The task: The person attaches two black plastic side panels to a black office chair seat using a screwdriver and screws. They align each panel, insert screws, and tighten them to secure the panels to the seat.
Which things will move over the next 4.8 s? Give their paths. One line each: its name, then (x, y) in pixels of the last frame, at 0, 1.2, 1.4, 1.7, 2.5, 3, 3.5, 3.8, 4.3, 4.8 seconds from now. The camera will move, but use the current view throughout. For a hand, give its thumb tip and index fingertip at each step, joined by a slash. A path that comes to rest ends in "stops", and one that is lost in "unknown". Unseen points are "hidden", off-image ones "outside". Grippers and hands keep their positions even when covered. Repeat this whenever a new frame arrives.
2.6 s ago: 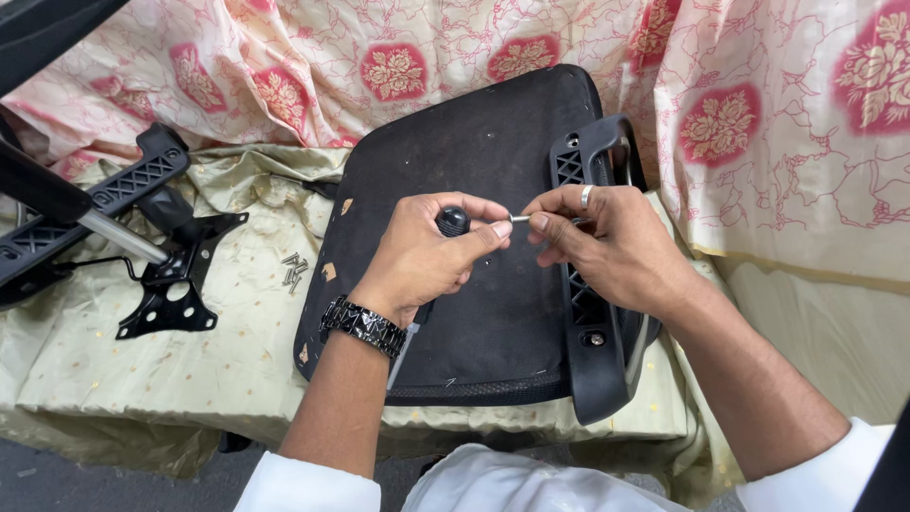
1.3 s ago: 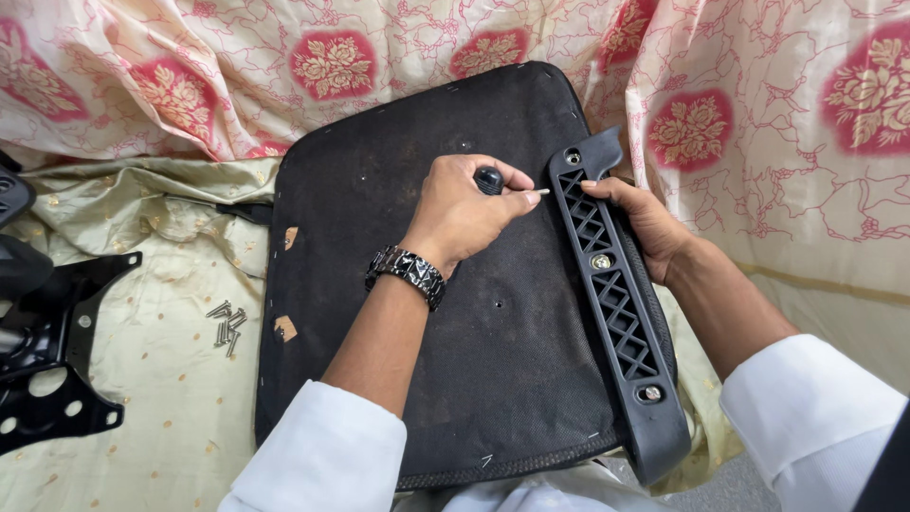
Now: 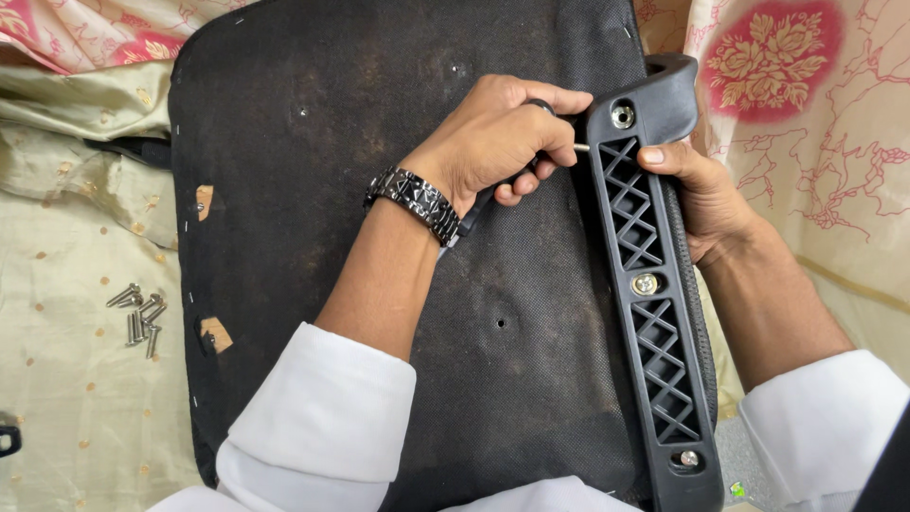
black-handled screwdriver: (481, 203) (553, 107) (539, 99) (531, 96) (592, 59) (511, 155) (502, 161) (590, 78) (501, 7) (624, 39)
silver screw: (580, 146) hidden hidden (607, 124) (620, 107) hidden hidden hidden (614, 102) (614, 102)
black plastic lattice side panel: (647, 284) (644, 285) (644, 285) (644, 285) (641, 283) (640, 281) (640, 280) (638, 280) (639, 282) (675, 326)
left hand: (556, 150)/(580, 97) (592, 145)/(589, 141) (604, 123)/(591, 126) (589, 115)/(593, 113) (607, 87)/(611, 89) (628, 100)/(624, 88) (626, 92)/(607, 62) (624, 97)/(597, 81) outside outside
right hand: (645, 154)/(611, 137) (610, 150)/(605, 115) (607, 152)/(613, 108) (616, 122)/(635, 78) (660, 142)/(608, 171) (660, 140)/(605, 168) (648, 144)/(600, 167) (610, 174)/(593, 196) (624, 167)/(664, 149) (644, 151)/(655, 117)

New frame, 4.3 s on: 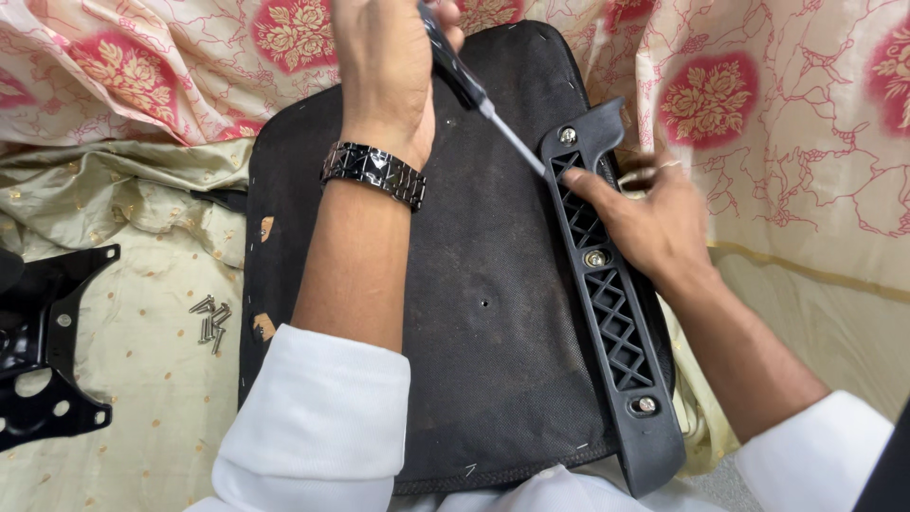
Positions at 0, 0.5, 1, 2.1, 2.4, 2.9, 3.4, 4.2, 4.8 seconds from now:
black-handled screwdriver: (458, 74) (517, 78) (495, 35) (556, 4) outside outside (566, 10) (563, 21) (562, 27)
left hand: outside outside outside outside outside outside (598, 17)/outside (590, 51)/outside (574, 67)/(565, 6)
right hand: (579, 185)/(616, 173) (568, 159)/(574, 136) (552, 160)/(598, 82) (545, 153)/(570, 108) (555, 151)/(652, 111) (557, 140)/(580, 71) (562, 113)/(566, 93) (559, 116)/(565, 103) (563, 115)/(570, 100)

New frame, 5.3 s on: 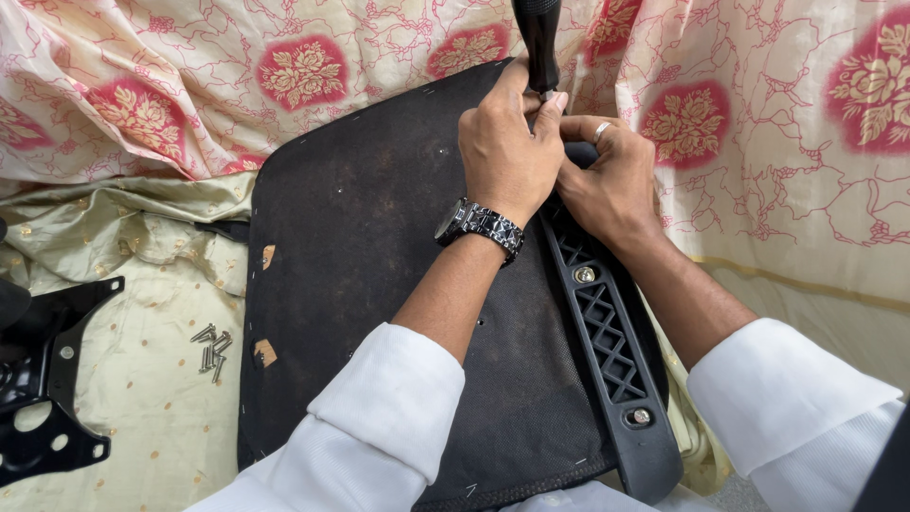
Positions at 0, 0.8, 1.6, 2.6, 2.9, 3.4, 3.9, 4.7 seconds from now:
black-handled screwdriver: (543, 71) (552, 58) (546, 58) (538, 51) (528, 58) (512, 49) (526, 54) (517, 35)
left hand: (561, 96)/(542, 69) (568, 101)/(555, 110) (573, 100)/(557, 108) (572, 51)/(545, 48) (567, 62)/(545, 67) (544, 38)/outside (551, 56)/(528, 56) outside
right hand: (548, 145)/(556, 128) (554, 142)/(555, 122) (550, 135)/(563, 124) (551, 153)/(549, 125) (544, 150)/(552, 132) (540, 146)/(545, 122) (531, 164)/(590, 95) (540, 193)/(576, 170)

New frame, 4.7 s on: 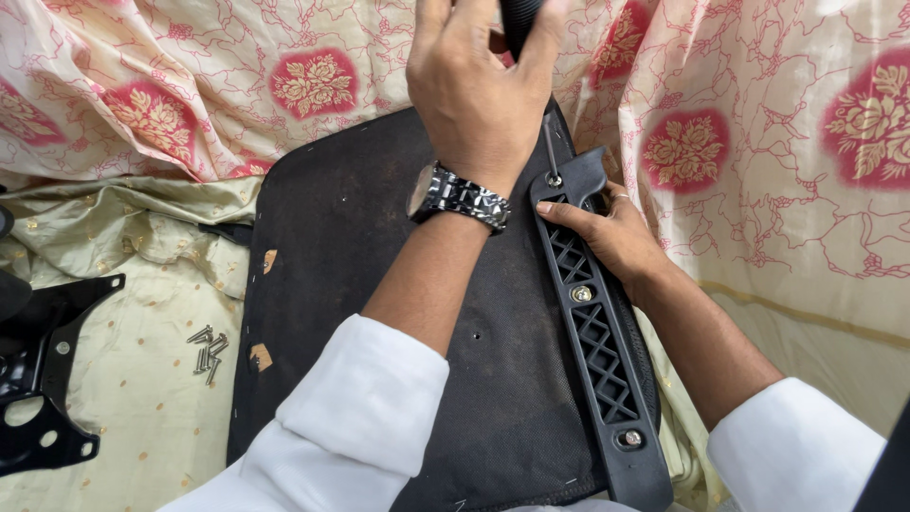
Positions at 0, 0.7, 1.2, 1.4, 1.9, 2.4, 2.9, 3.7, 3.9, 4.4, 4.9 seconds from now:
black-handled screwdriver: (529, 54) (545, 79) (543, 82) (538, 79) (542, 66) (533, 59) (526, 72) (525, 64) (539, 67) (544, 51) (562, 55)
left hand: outside/(517, 14) outside/(527, 21) outside/(526, 19) outside/(525, 27) (577, 2)/outside outside outside outside (583, 6)/outside (547, 8)/outside (569, 9)/outside

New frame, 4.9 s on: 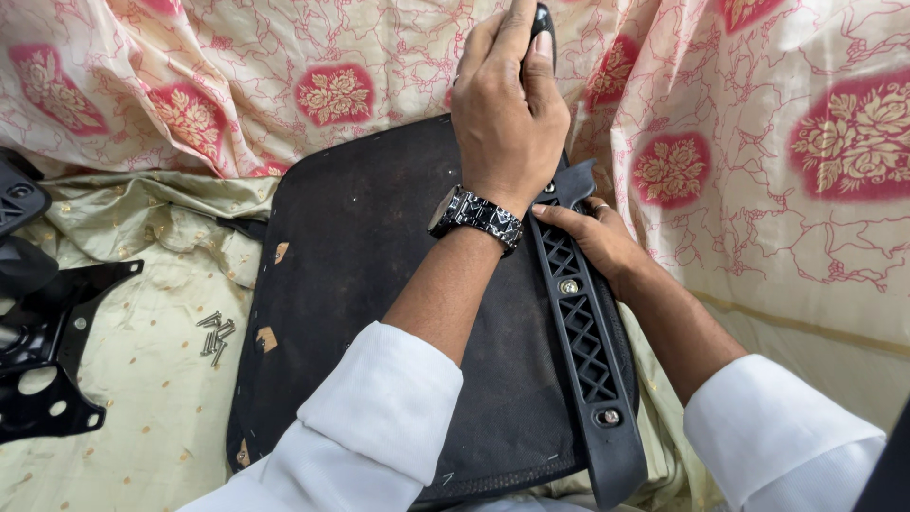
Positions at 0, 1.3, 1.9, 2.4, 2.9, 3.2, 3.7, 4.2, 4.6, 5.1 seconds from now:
black-handled screwdriver: (547, 74) (544, 96) (548, 86) (546, 83) (542, 86) (550, 88) (541, 95) (539, 94) (545, 94) (555, 91)
silver screw: (549, 188) (567, 191) stops
left hand: (554, 36)/outside (572, 55)/(535, 17) (573, 36)/outside (578, 47)/outside (559, 36)/outside (576, 39)/outside (549, 42)/outside (538, 36)/outside (555, 37)/outside (565, 24)/outside
right hand: (540, 213)/(574, 209) (543, 210)/(571, 203) (545, 211)/(563, 208) (544, 216)/(561, 222) (543, 223)/(547, 240) (547, 213)/(539, 235) stops

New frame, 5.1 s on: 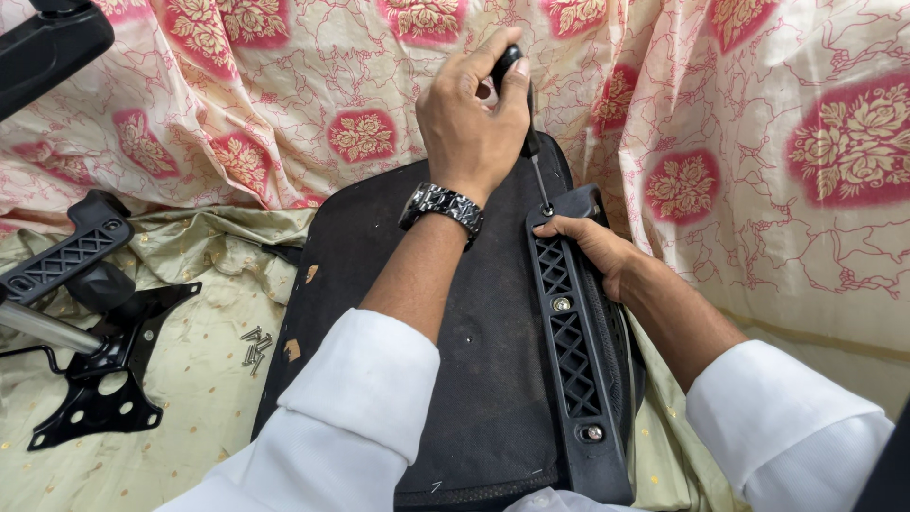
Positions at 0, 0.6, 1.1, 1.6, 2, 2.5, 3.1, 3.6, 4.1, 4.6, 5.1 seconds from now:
left hand: (524, 64)/(514, 35) (504, 66)/(476, 36) (546, 54)/(515, 45) (522, 57)/(507, 48) (520, 64)/(493, 33) (527, 66)/(498, 32) (535, 61)/(505, 34) (559, 63)/(519, 31) (541, 53)/(516, 32) (557, 61)/(520, 27) (543, 75)/(518, 43)

